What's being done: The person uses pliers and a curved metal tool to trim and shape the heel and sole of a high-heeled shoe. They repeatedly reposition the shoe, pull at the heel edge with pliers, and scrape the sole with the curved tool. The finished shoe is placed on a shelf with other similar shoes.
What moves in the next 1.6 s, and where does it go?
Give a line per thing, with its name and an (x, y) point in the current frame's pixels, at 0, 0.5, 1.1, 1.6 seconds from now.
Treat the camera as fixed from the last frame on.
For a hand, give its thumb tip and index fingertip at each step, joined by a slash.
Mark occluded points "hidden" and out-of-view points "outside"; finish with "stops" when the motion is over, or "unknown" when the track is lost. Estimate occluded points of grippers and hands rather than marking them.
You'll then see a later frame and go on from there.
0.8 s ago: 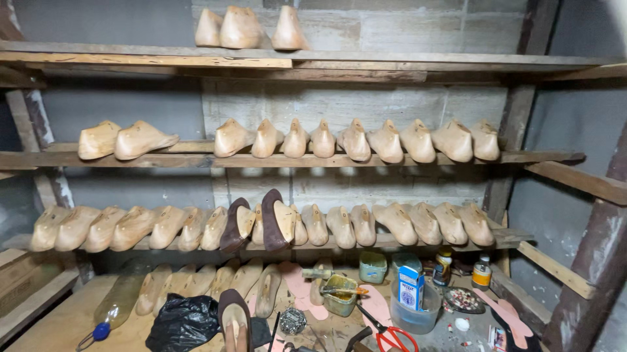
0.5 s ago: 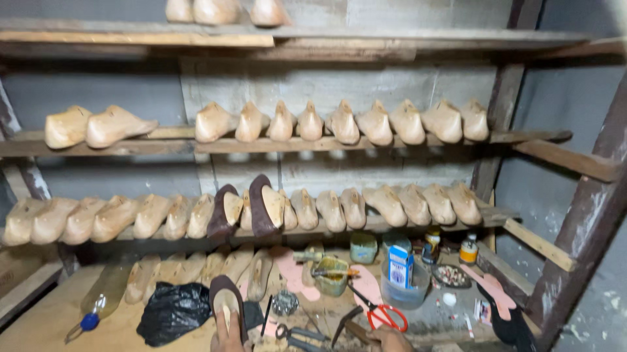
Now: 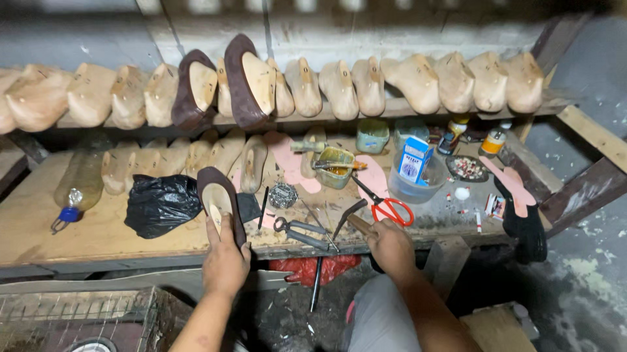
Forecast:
dark brown shoe on a wooden last: (220, 205) (221, 208) (223, 207) (204, 200)
right hand: (368, 237)/(372, 232) (369, 242)/(372, 237) (371, 238)/(372, 233) (194, 236)/(186, 203)

